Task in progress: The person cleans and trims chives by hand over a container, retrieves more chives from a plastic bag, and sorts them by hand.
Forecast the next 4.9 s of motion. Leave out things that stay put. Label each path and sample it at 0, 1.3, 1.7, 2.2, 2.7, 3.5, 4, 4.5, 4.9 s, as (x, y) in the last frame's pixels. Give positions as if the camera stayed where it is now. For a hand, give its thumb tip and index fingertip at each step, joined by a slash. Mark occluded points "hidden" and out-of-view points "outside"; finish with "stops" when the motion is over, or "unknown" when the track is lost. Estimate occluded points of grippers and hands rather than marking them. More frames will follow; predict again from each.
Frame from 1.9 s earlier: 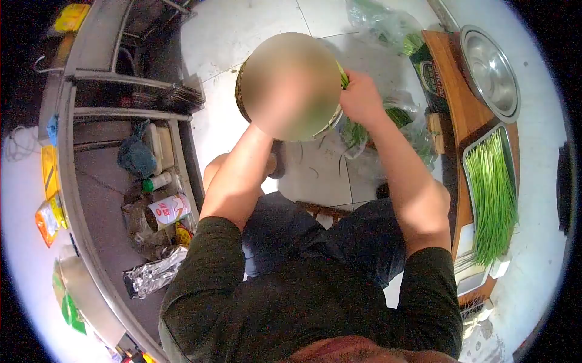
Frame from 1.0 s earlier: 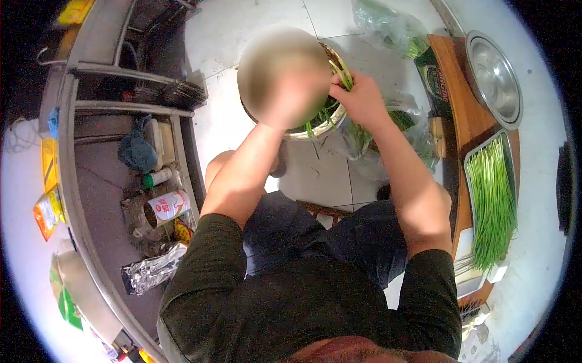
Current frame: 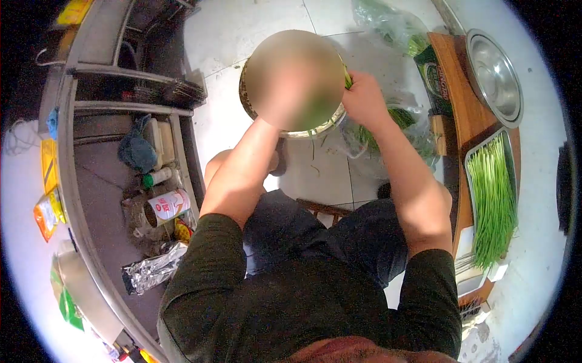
bunch of green chives: (358, 113) (357, 116) (358, 108) (355, 115) (352, 117) (352, 122) (366, 120) (366, 115) (361, 127)
bunch of trimmed green chives: hidden hidden hidden hidden (313, 109) (304, 109) (323, 200) (341, 144) (328, 136)
left hand: (306, 78)/(305, 64) (310, 71)/(314, 62) (293, 68)/(305, 62) (313, 78)/(320, 69) (325, 73)/(327, 79) (310, 57)/(313, 65) (268, 334)/outside (313, 168)/(325, 148) (359, 90)/(366, 89)
right hand: (329, 83)/(336, 79) (328, 85)/(332, 83) (331, 82)/(334, 81) (331, 80)/(332, 85) (327, 89)/(327, 92) (333, 76)/(326, 82) (357, 67)/(350, 70) (358, 74)/(346, 70) (359, 74)/(349, 72)

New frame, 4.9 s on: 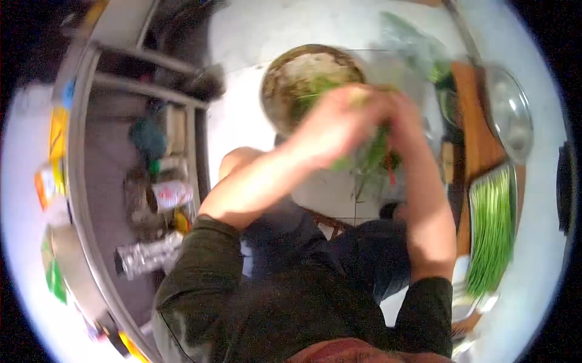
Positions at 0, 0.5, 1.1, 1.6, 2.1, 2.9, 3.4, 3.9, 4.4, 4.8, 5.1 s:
bunch of green chives: (376, 145) (387, 143) (384, 138) (373, 137) (377, 135) (375, 100) (375, 102) (374, 103) (385, 149) stops
bunch of trimmed green chives: (347, 150) (460, 270) (335, 119) (336, 117) (333, 116) (319, 118) (320, 136) (316, 130) hidden hidden hidden
left hand: (384, 110)/(390, 110) (402, 288)/(415, 256) (359, 114)/(358, 108) (357, 83)/(357, 88) (354, 80)/(352, 86) (350, 88)/(347, 93) (330, 87)/(330, 73) (341, 88)/(341, 84) (342, 89)/(346, 78) (349, 92)/(352, 83) (334, 91)/(339, 75)
right hand: (382, 94)/(372, 90) (396, 86)/(387, 84) (381, 92)/(372, 89) (369, 96)/(359, 97) (360, 98)/(362, 95) (361, 99)/(367, 96) (363, 100)/(369, 95) (358, 100)/(363, 98) stops

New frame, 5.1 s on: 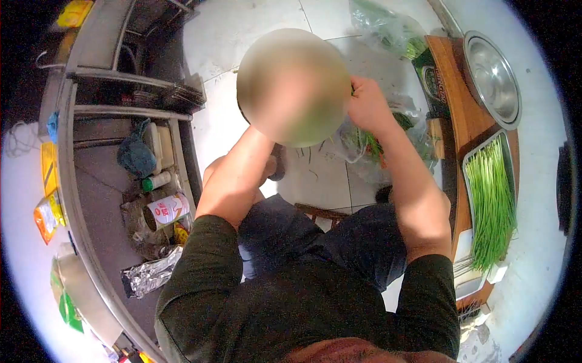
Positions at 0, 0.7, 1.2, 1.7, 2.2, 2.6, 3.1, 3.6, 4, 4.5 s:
bunch of green chives: (366, 136) (353, 123) (352, 126) (354, 128) (352, 126) stops
bunch of trimmed green chives: hidden hidden hidden hidden hidden hidden (291, 114) (298, 118) (301, 117) (304, 116)
left hand: (307, 85)/(310, 68) (302, 76)/(306, 67) (308, 81)/(311, 67) (304, 80)/(307, 66) (302, 73)/(307, 66) (320, 85)/(325, 79) (303, 62)/(306, 69) (322, 76)/(324, 78) (317, 65)/(320, 81) (326, 73)/(328, 82)
right hand: (331, 91)/(334, 85) (334, 83)/(334, 90) (329, 89)/(329, 91) (329, 89)/(334, 88) (332, 82)/(330, 89) (331, 83)/(329, 91) (326, 90)/(325, 92) (326, 90)/(324, 94) stops

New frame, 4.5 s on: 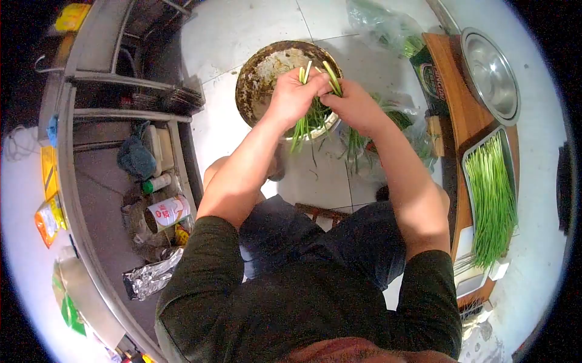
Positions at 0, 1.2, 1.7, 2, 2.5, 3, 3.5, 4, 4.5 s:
left hand: (323, 73)/(325, 82) (315, 64)/(318, 80) (322, 70)/(324, 77) (315, 65)/(313, 75) (322, 75)/(322, 81) (320, 79)/(317, 85) (322, 80)/(322, 87) (320, 73)/(320, 78) (310, 57)/(319, 68)
right hand: (321, 94)/(322, 97) (324, 92)/(325, 93) (324, 88)/(325, 83) (336, 74)/(333, 73) (327, 86)/(328, 84) (324, 88)/(325, 90) (325, 88)/(327, 87) (325, 88)/(323, 87) (321, 83)/(316, 86)

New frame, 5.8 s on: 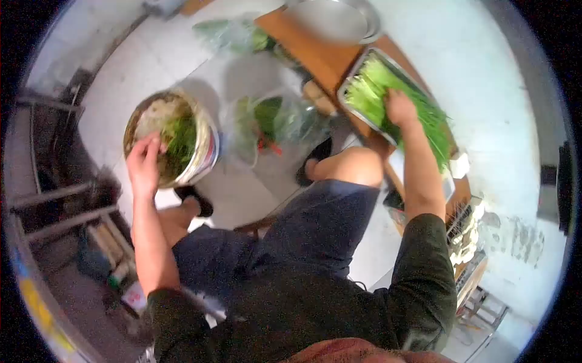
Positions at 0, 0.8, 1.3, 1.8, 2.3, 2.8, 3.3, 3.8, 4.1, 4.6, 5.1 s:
left hand: (155, 139)/(160, 136) (163, 155)/(159, 152) (169, 156)/(165, 150) (171, 158)/(165, 150) (176, 156)/(171, 148) stops
right hand: (389, 96)/(394, 90) (250, 134)/(251, 133) (244, 137)/(246, 134) (262, 152)/(267, 152) (240, 160)/(241, 155) (250, 130)/(247, 118) (249, 128)/(247, 124) stops

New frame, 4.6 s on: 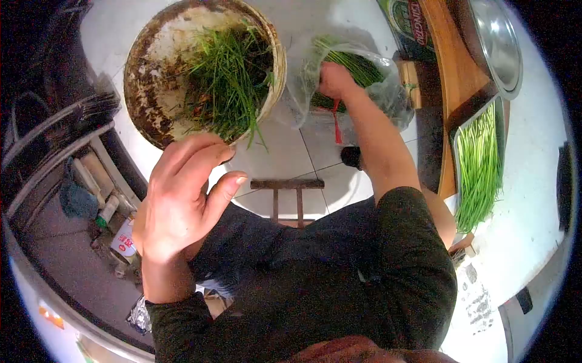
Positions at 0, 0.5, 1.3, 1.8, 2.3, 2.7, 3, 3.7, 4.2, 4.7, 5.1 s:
clear plastic bag of chives: (351, 83) (351, 83) (351, 83) (343, 84) (318, 119) (229, 207) (248, 218) (335, 173) (288, 168) (284, 218) (298, 227)
handful of untrimmed chives: hidden hidden hidden hidden hidden hidden hidden (331, 111) (320, 98) (338, 104) (359, 118)
left hand: (241, 176)/(225, 150) (234, 174)/(224, 149) (238, 170)/(227, 148) (232, 173)/(224, 156) (228, 176)/(216, 157) (228, 170)/(217, 149) (228, 163)/(219, 142) (266, 176)/(254, 163) (261, 181)/(251, 164) (263, 166)/(251, 146) (268, 163)/(255, 143)
right hand: (320, 82)/(322, 74) (319, 84)/(321, 77) (312, 82)/(312, 76) (328, 78)/(329, 73) (345, 85)/(346, 75) (328, 100)/(329, 91) (328, 133)/(320, 122) (313, 126)/(311, 116) (328, 114)/(323, 105) (355, 136)/(353, 127) (370, 142)/(368, 129)

